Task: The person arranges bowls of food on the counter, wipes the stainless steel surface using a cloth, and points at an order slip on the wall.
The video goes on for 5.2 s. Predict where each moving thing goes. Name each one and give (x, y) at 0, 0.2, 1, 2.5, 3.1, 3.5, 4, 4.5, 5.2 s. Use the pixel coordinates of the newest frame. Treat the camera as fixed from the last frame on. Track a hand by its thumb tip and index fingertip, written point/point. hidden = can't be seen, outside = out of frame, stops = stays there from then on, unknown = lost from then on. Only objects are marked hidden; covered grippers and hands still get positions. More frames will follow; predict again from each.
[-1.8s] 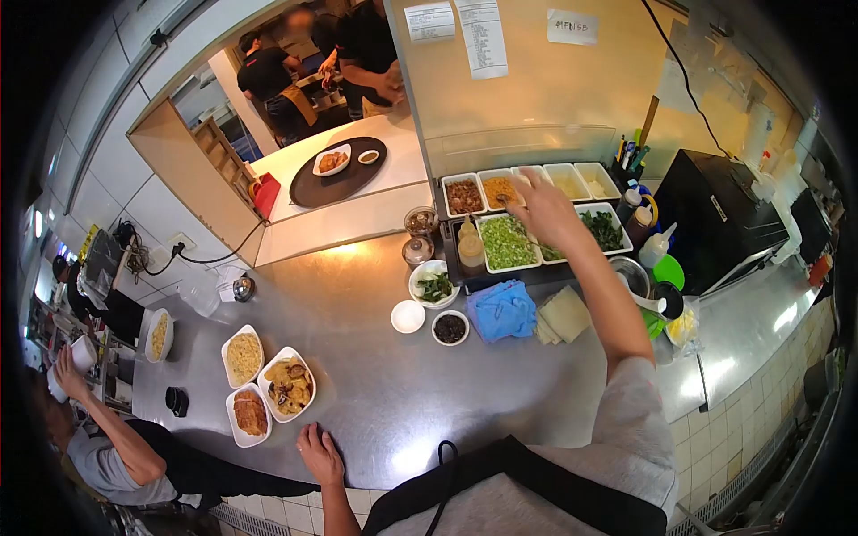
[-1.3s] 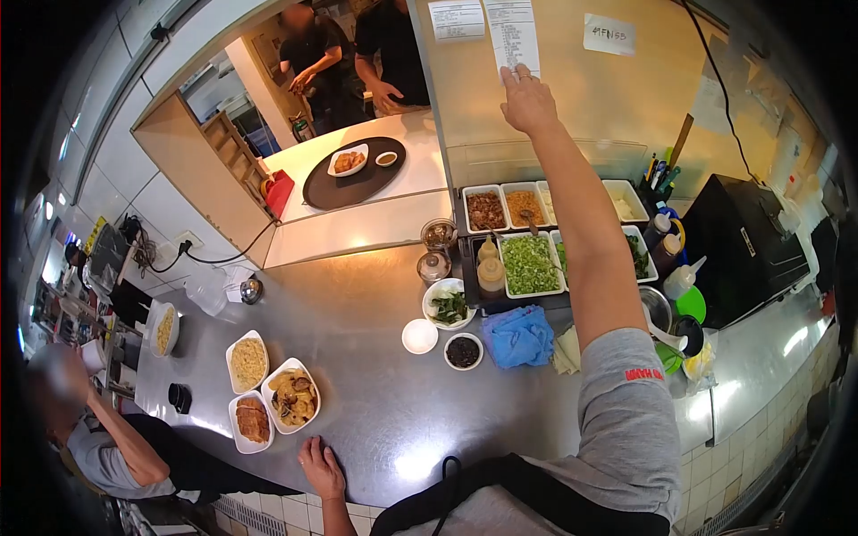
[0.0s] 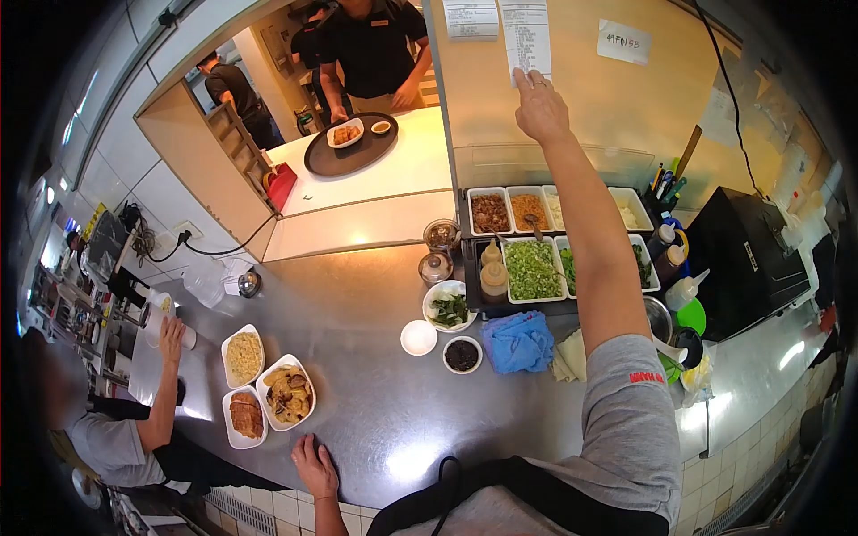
white bowl of fried rice: (243, 356) (243, 356) (243, 356) (254, 340) (310, 258) (313, 239) stops
white bowl of tofu and mushrooms: (287, 393) (287, 393) (287, 393) (320, 355) (367, 261) (367, 229) stops
white dish with fried cutlet: (245, 417) (245, 417) (245, 417) (245, 417) (245, 417) (245, 417) (258, 401) (327, 304) (339, 281)
left hand: (320, 449)/(311, 437) (322, 449)/(310, 438) (318, 458)/(305, 448) (238, 358)/(245, 347) (285, 275)/(287, 262) (227, 322)/(227, 307) (240, 421)/(243, 407) (300, 320)/(310, 309) (310, 426)/(317, 427)
right hand: (526, 101)/(515, 71) (521, 113)/(504, 85) (399, 450)/(398, 448) (341, 371)/(344, 354) (374, 277)/(386, 268) (369, 301)/(373, 295) (439, 452)/(441, 439) (477, 481)/(486, 462) (479, 485)/(488, 471)

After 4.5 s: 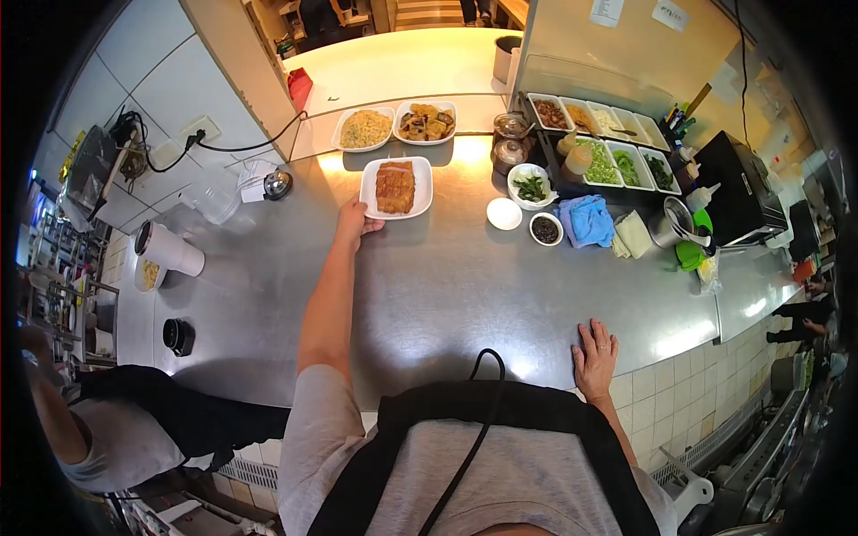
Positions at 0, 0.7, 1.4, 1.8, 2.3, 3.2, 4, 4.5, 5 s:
white dish with fried cutlet: (395, 188) (407, 164) stops
wooden clothespin: hidden hidden hidden hidden hidden (621, 376) (430, 191) (420, 188) (420, 188)
left hand: (364, 206)/(372, 195) (404, 318)/(409, 319) (448, 404)/(439, 393) (465, 435)/(461, 425) (466, 439)/(461, 428) (463, 423)/(469, 406) (355, 300)/(333, 285) (358, 186)/(358, 186) (372, 160)/(369, 171)
right hand: (576, 349)/(583, 327) (582, 350)/(590, 333) (631, 390)/(622, 387) (621, 380)/(602, 371) (640, 373)/(624, 361) (627, 385)/(623, 386) (445, 196)/(448, 193) (445, 150)/(451, 155) (437, 146)/(445, 157)

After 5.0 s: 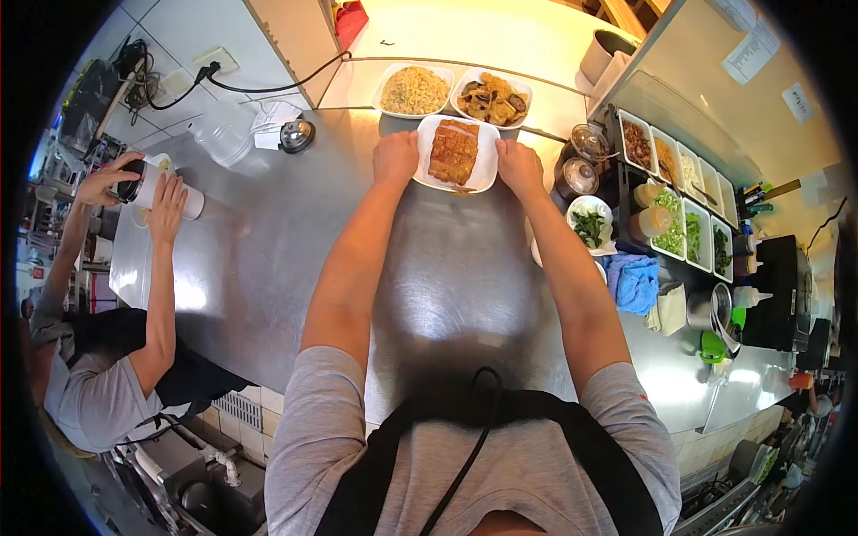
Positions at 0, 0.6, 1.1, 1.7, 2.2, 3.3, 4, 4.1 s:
white dish with fried cutlet: (454, 153) (456, 155) (450, 180) (528, 389) (547, 402) (523, 355) (505, 328) (479, 291)
bright blue cloth: (634, 283) (634, 283) (634, 283) (647, 334) (610, 337) (589, 357) stops
left hand: (414, 136)/(407, 146) (389, 201)/(395, 206) (406, 197)/(410, 197) (497, 357)/(506, 351) (536, 362)/(542, 362) (480, 370)/(489, 353) (462, 345)/(472, 338) (439, 310)/(448, 305)
right hand: (499, 141)/(503, 155) (672, 292)/(672, 287) (662, 319)/(663, 314) (632, 367)/(637, 364) (565, 370)/(572, 363) (562, 343)/(563, 331) (572, 397)/(568, 384) (559, 403)/(559, 385)

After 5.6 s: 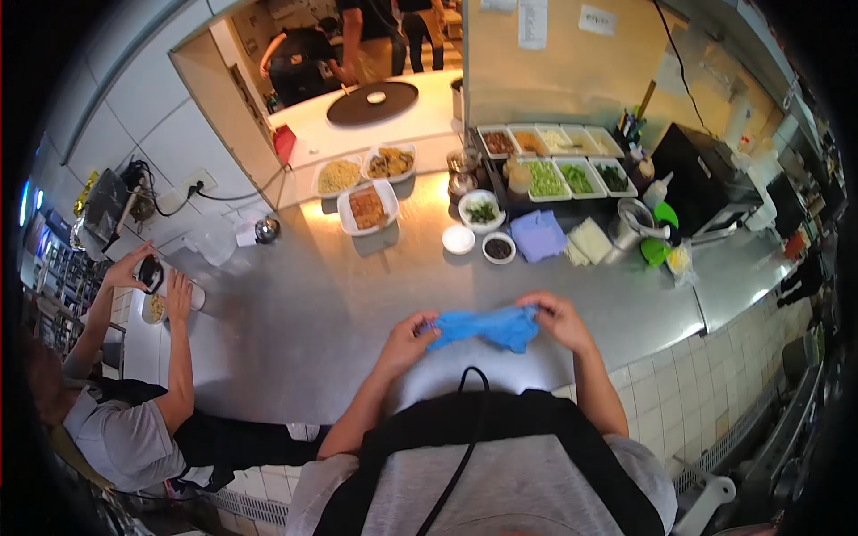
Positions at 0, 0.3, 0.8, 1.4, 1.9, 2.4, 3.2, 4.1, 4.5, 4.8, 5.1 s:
bright blue cloth: (483, 328) (456, 337) (453, 340) (488, 322) (485, 326) (491, 337) (488, 354) (541, 234) stops
left hand: (436, 332)/(435, 319) (409, 332)/(393, 313) (429, 337)/(419, 323) (422, 334)/(420, 327) (426, 364)/(425, 357) (436, 323)/(431, 314) (444, 361)/(436, 353) (312, 329)/(297, 324) stops
right hand: (536, 316)/(524, 301) (538, 321)/(536, 309) (482, 333)/(483, 316) (542, 291)/(536, 284) (563, 339)/(556, 335) (542, 305)/(540, 295) (535, 347)/(544, 339) (554, 233)/(556, 216) (516, 121)/(513, 117) (513, 4)/(519, 7) outside/(506, 1)

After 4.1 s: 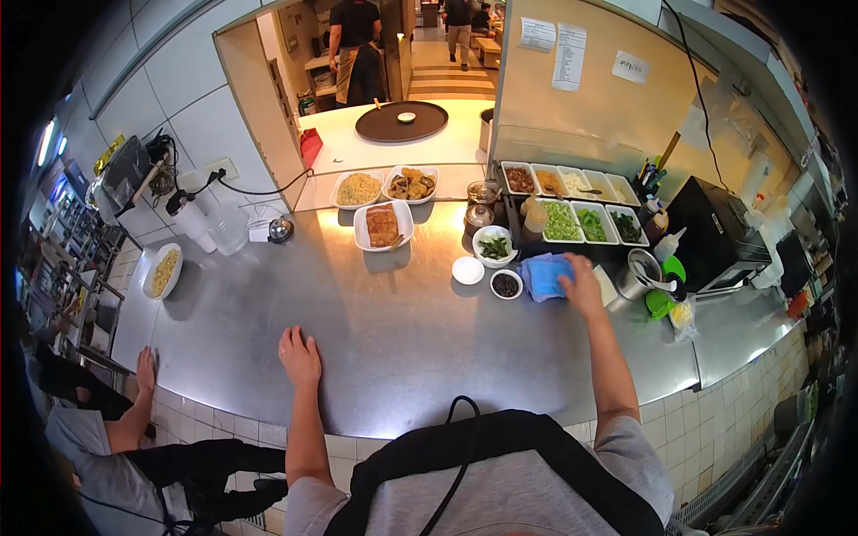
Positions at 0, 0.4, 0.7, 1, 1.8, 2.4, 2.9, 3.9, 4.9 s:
short white order slip: (538, 33) (538, 33) (538, 33) (533, 32) (398, 327) (351, 373) (290, 354) (244, 195) (265, 225)
left hand: (310, 336)/(297, 329) (315, 335)/(298, 326) (315, 335)/(298, 324) (314, 333)/(297, 324) (375, 342)/(383, 334) (353, 363)/(357, 354) (283, 364)/(284, 342) (254, 197)/(242, 189) (270, 268)/(264, 259)
right hand: (563, 277)/(567, 260) (540, 161)/(538, 157) (552, 43)/(557, 47) (544, 30)/(546, 39) (400, 323)/(395, 315) (358, 352)/(351, 346) (315, 333)/(316, 322) (388, 335)/(394, 312) (534, 279)/(547, 269)

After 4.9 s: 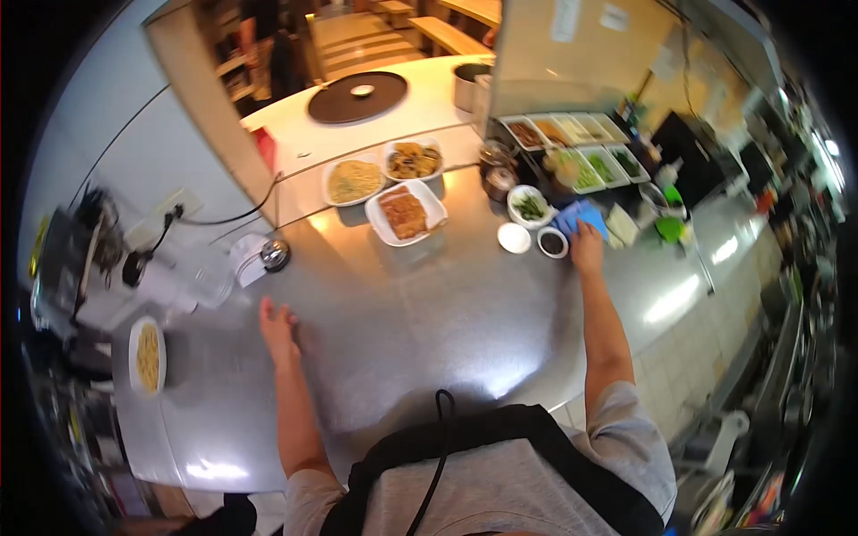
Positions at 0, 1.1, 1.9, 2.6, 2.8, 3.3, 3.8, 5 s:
bright blue cloth: (583, 221) (206, 450) (208, 348) (190, 367) (215, 391) (455, 421) (571, 350) (622, 289)
left hand: (284, 305)/(269, 297) (204, 437)/(194, 444) (216, 350)/(204, 339) (199, 369)/(185, 365) (228, 395)/(211, 389) (487, 431)/(455, 412) (601, 374)/(602, 346) (404, 404)/(381, 406)
right hand: (576, 232)/(583, 219) (505, 339)/(502, 319) (500, 340)/(499, 318) (506, 341)/(508, 317) (508, 342)/(512, 318) (532, 363)/(528, 345) (609, 368)/(609, 347) (634, 295)/(629, 280)

